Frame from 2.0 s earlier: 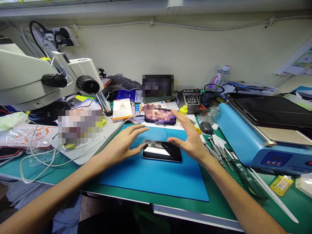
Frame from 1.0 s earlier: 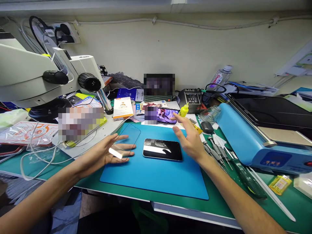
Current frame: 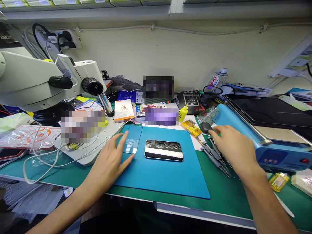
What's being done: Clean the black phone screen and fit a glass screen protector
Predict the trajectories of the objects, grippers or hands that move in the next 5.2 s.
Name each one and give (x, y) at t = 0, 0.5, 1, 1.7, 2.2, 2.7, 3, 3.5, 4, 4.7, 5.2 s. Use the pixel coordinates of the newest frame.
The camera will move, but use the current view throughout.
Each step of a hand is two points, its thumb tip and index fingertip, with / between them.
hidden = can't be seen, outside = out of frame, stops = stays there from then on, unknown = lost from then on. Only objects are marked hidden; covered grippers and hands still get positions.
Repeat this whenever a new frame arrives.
white cleaning wipe: (206, 138) (201, 137) (177, 150) (175, 145) (177, 154) (174, 144) (175, 150) (170, 153) (164, 151) (161, 148) (162, 153)
left hand: (133, 154)/(129, 131) (157, 161)/(154, 141) (153, 161)/(154, 140) stops
right hand: (209, 131)/(209, 134) (204, 139)/(202, 138) (182, 160)/(178, 145) (177, 157)/(173, 144) (184, 167)/(175, 153) (172, 158)/(170, 143) (171, 170)/(170, 150) (165, 178)/(165, 153) (160, 175)/(161, 152) (155, 169)/(156, 150) (166, 151)/(162, 149)

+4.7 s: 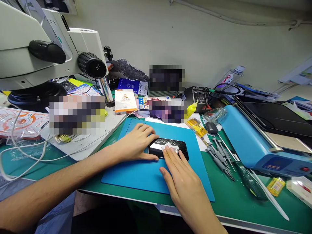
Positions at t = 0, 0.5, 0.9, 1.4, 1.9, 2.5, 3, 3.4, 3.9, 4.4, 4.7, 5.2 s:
white cleaning wipe: (170, 148) (172, 154) (162, 156) (175, 162) (163, 163) (198, 148) (181, 152) (181, 144) (181, 144) (180, 143) (182, 155) (182, 157)
left hand: (158, 159)/(158, 138) (158, 160)/(159, 137) (167, 166)/(167, 149) (164, 154)/(168, 153) (166, 164)/(151, 166) (157, 137)/(145, 149) (156, 136)/(148, 141) (163, 151)/(160, 136) (156, 136)/(157, 135) (155, 134)/(155, 135) (155, 135)/(155, 136) (153, 133)/(152, 134)
right hand: (161, 169)/(162, 149) (175, 152)/(170, 149) (170, 155)/(168, 151) (179, 154)/(179, 150) (164, 165)/(168, 164) (199, 147)/(196, 140) (183, 169)/(181, 149) (176, 164)/(178, 144) (174, 161)/(178, 140) (171, 160)/(175, 139) (171, 177)/(178, 151) (170, 183)/(177, 155)

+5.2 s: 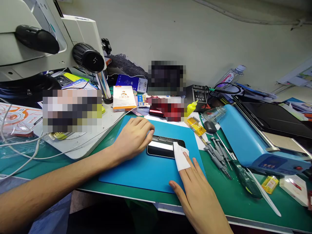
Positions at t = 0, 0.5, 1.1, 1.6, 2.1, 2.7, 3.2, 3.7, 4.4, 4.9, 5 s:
white cleaning wipe: (181, 156) (177, 154) (172, 154) (165, 152) (158, 150) (150, 144) (151, 142) (154, 141) (167, 146) (174, 150) (177, 152)
left hand: (153, 131)/(152, 132) (150, 127)/(147, 132) (149, 126)/(148, 131) (149, 125)/(147, 132) (148, 124)/(146, 131) (145, 127)/(145, 132) (147, 127)/(146, 130) stops
right hand: (169, 181)/(176, 154) (165, 176)/(171, 151) (159, 175)/(166, 149) (151, 175)/(159, 147) (145, 175)/(151, 147) (137, 165)/(145, 144) (140, 163)/(149, 140) (147, 162)/(154, 141) (156, 166)/(161, 150) (167, 169)/(169, 154) (169, 173)/(170, 161)

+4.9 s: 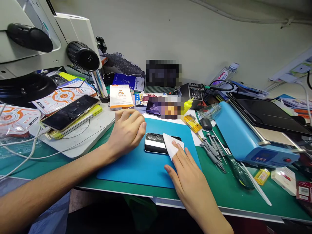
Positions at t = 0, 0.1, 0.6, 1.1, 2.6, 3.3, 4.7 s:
clear glass screen protector: hidden hidden hidden (133, 140) (147, 162) (163, 170) (166, 143)
white cleaning wipe: (171, 146) (173, 148) (178, 149) (180, 149) hidden hidden hidden
left hand: (144, 122)/(143, 127) (144, 123)/(144, 128) (144, 123)/(144, 127) (141, 117)/(144, 123) (139, 174)/(144, 173) (145, 178)/(158, 196) (154, 151)/(156, 132)
right hand: (164, 164)/(166, 150) (166, 168)/(167, 157) (169, 170)/(173, 149) (177, 166)/(177, 148) (205, 146)/(174, 154) (210, 156)/(172, 166) (181, 153)/(176, 128)

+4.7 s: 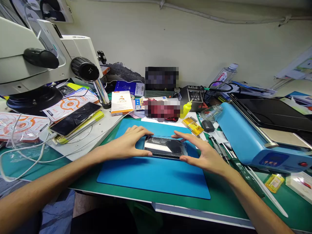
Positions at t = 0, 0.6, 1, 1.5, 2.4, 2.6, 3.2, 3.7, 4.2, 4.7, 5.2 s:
left hand: (152, 154)/(154, 136) (153, 155)/(153, 138) (153, 155)/(153, 138) (153, 153)/(153, 137) (150, 156)/(150, 136) stops
right hand: (179, 157)/(174, 131) (180, 157)/(177, 132) (180, 157)/(176, 133) (179, 156)/(175, 138) stops

